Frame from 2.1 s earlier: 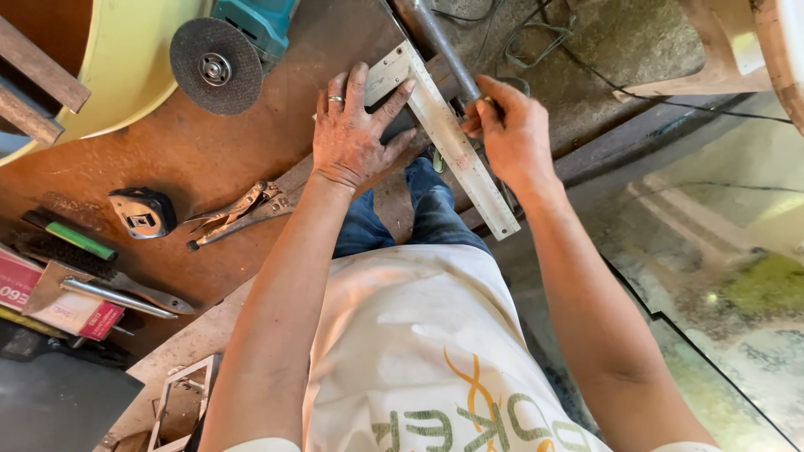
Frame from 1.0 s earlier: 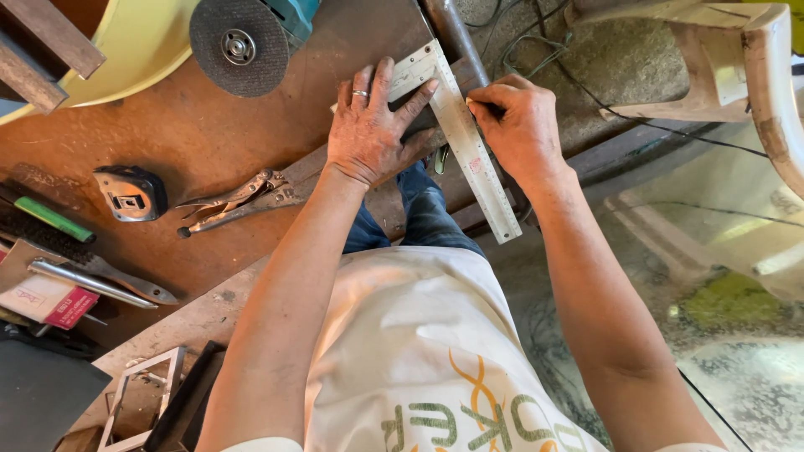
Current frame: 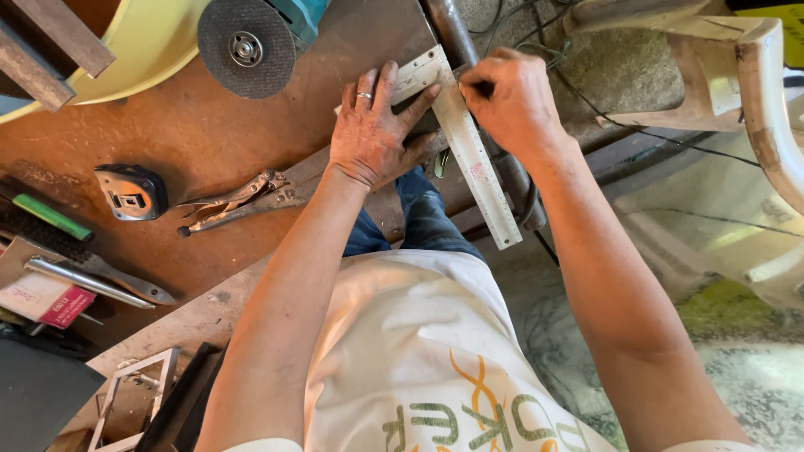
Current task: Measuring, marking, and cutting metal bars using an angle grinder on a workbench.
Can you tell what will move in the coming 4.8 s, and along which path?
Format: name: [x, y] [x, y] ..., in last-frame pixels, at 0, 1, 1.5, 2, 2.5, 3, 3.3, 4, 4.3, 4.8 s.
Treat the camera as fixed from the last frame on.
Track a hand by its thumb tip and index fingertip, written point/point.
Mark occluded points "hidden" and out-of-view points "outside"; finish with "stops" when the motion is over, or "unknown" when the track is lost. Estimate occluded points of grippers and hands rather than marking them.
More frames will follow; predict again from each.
metal try square: [460, 128] [281, 190] [60, 121] [49, 153] stops
teal angle grinder: [299, 13] [299, 13] [299, 13] [299, 13] outside [699, 14] [768, 308] [708, 207] [702, 213] [685, 207]
locking pliers: [242, 201] [242, 201] [242, 201] [242, 201] [242, 201] [242, 201] [242, 201] [242, 201] [242, 201] [268, 165]
pair of steel bars: [317, 168] [317, 168] [317, 168] [317, 168] [317, 168] [317, 168] [317, 168] [317, 168] [317, 168] [407, 91]
small white marking chalk: [460, 83] [332, 226] [70, 158] hidden hidden hidden hidden hidden hidden hidden
left hand: [432, 143]/[440, 88] [220, 220]/[207, 188] [54, 353]/[5, 351] [65, 288]/[53, 285] [231, 280]/[215, 266] [377, 247]/[370, 218] [652, 436]/[644, 330] [675, 341]/[653, 295] [512, 188]/[480, 136] [433, 103]/[411, 39]
right hand: [465, 85]/[467, 78] [337, 231]/[344, 217] [67, 157]/[76, 146] [193, 163]/[204, 147] [324, 4]/outside [627, 64]/outside [698, 320]/[759, 301] [785, 217]/[688, 189] [682, 220]/[698, 190] [654, 216]/[701, 203]

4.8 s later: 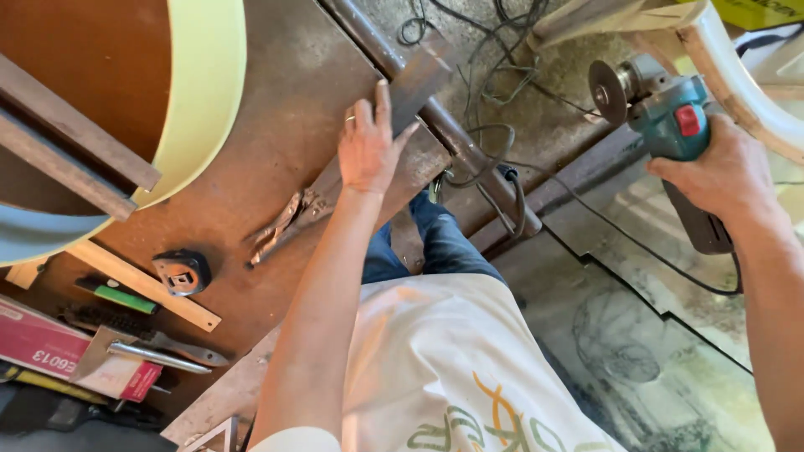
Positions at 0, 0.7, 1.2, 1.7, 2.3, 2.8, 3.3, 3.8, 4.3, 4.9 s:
teal angle grinder: [682, 144] [569, 101] [563, 96] [561, 96] [555, 95] [578, 76] [559, 92] [558, 88] [554, 79] [549, 69]
locking pliers: [286, 223] [272, 205] stops
pair of steel bars: [383, 126] [386, 109] [385, 112] [384, 112] [379, 113] [374, 109] [377, 108] [378, 110] [377, 119] [375, 122]
left hand: [412, 125]/[375, 79] [419, 115]/[390, 60] [421, 117]/[390, 63] [420, 117]/[389, 61] [419, 116]/[389, 63] [417, 112]/[388, 58] [417, 110]/[388, 59] [420, 109]/[389, 57] [402, 117]/[396, 68] [428, 117]/[398, 69]
right hand: [653, 162]/[696, 136] [538, 117]/[577, 83] [530, 115]/[576, 84] [530, 116]/[575, 83] [526, 118]/[568, 83] [542, 101]/[575, 73] [527, 114]/[568, 84] [526, 113]/[565, 83] [523, 104]/[567, 67] [514, 93]/[556, 62]

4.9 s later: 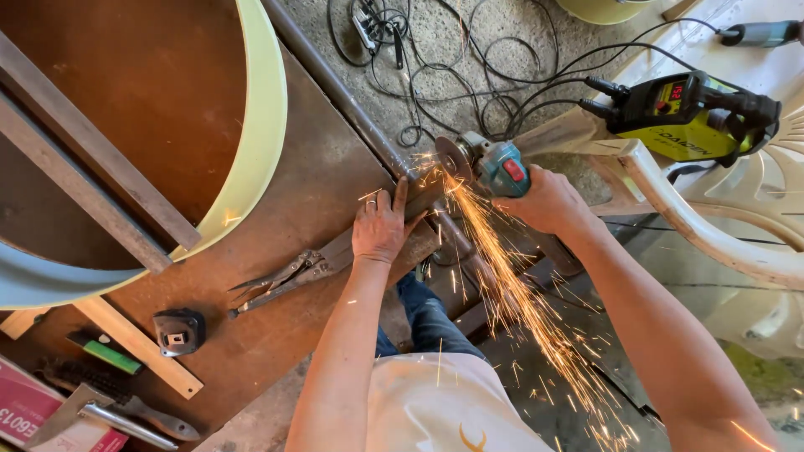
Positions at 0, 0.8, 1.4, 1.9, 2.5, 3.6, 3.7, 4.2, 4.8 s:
teal angle grinder: [521, 188] [530, 209] [525, 201] [531, 210] [531, 210] [519, 192] [519, 193] [527, 208] [531, 210]
right hand: [495, 203]/[526, 183] [507, 223]/[540, 203] [503, 214]/[536, 196] [510, 228]/[529, 215] [512, 228]/[536, 210] [497, 209]/[523, 195] [497, 209]/[524, 196] [506, 225]/[532, 208] [509, 227]/[539, 209]

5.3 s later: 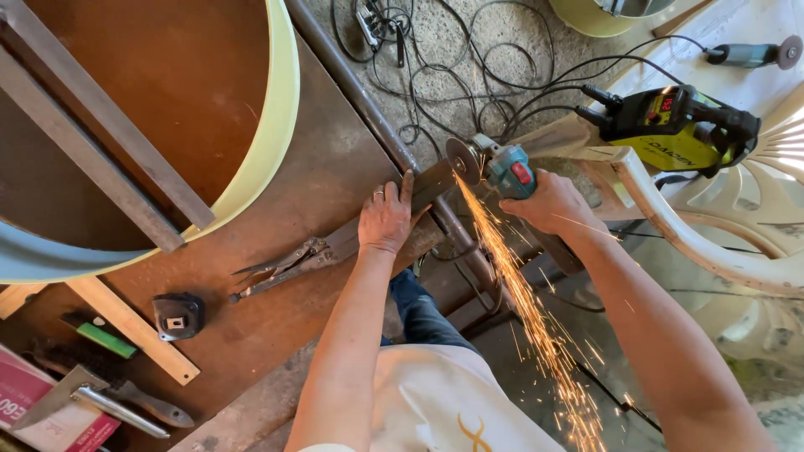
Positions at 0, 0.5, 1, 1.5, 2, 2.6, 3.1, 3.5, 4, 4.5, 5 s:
teal angle grinder: [525, 191] [520, 185] [528, 196] [531, 207] [538, 219] [536, 210] [532, 207] [533, 205] [533, 206] [526, 196] [529, 201]
left hand: [427, 207]/[408, 169] [428, 207]/[408, 170] [409, 203]/[409, 169] [429, 206]/[408, 168] [409, 208]/[406, 168] [398, 200]/[402, 162] [423, 204]/[403, 166] [427, 206]/[405, 167] [418, 206]/[407, 167] [428, 205]/[408, 168] [419, 209]/[408, 169]
right hand: [503, 207]/[531, 191] [499, 201]/[530, 189] [506, 211]/[537, 195] [509, 220]/[538, 203] [518, 235]/[549, 215] [517, 223]/[541, 206] [512, 220]/[535, 207] [511, 222]/[530, 211] [512, 221]/[540, 204] [507, 210]/[538, 192] [507, 216]/[535, 203]

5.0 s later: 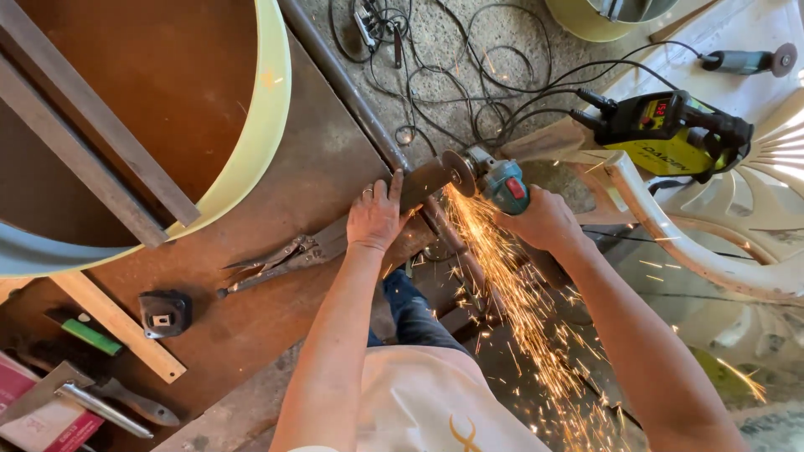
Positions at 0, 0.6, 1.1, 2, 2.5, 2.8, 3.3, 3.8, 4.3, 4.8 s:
teal angle grinder: [518, 205] [520, 208] [513, 191] [522, 203] [513, 192] [516, 198] [513, 195] [510, 189] [514, 196] [517, 197]
right hand: [496, 220]/[524, 208] [497, 217]/[532, 203] [493, 206]/[522, 195] [501, 219]/[531, 203] [495, 210]/[523, 210] [496, 214]/[530, 201] [495, 212]/[524, 199] [490, 203]/[514, 191] [495, 213]/[526, 203] [496, 212]/[530, 199]

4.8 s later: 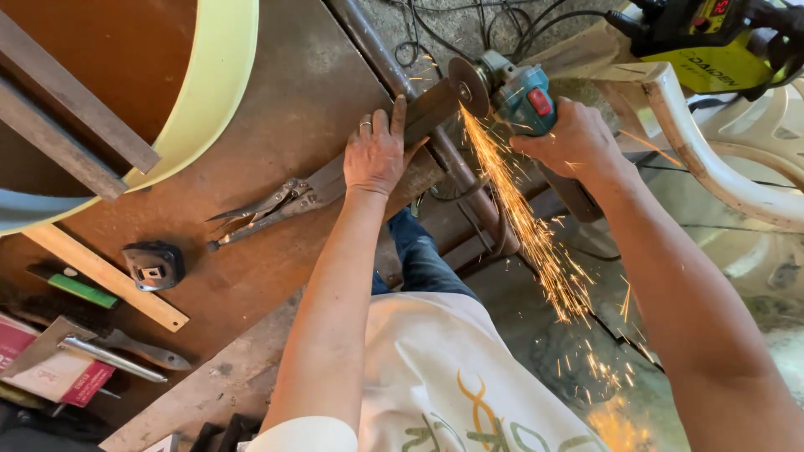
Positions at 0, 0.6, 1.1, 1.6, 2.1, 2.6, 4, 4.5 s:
teal angle grinder: [540, 124] [537, 120] [576, 171] [595, 176] [595, 218] [556, 268] [598, 231] [590, 193]
locking pliers: [264, 210] [264, 210] [264, 210] [264, 210] [272, 205] [272, 179] [253, 203] [190, 286]
pair of steel bars: [381, 143] [381, 145] [384, 135] [376, 124] [379, 130] [378, 120] [370, 148] [337, 182]
left hand: [424, 140]/[399, 94] [421, 139]/[398, 95] [424, 139]/[399, 85] [299, 231]/[270, 214] [254, 231]/[219, 194] [236, 210]/[229, 204] [224, 253]/[208, 232] [219, 328]/[214, 338]
right hand: [515, 142]/[554, 127] [512, 138]/[547, 123] [548, 185]/[573, 171] [624, 146]/[583, 166] [631, 194]/[581, 207] [591, 250]/[548, 255] [629, 208]/[589, 223] [617, 167]/[575, 185]

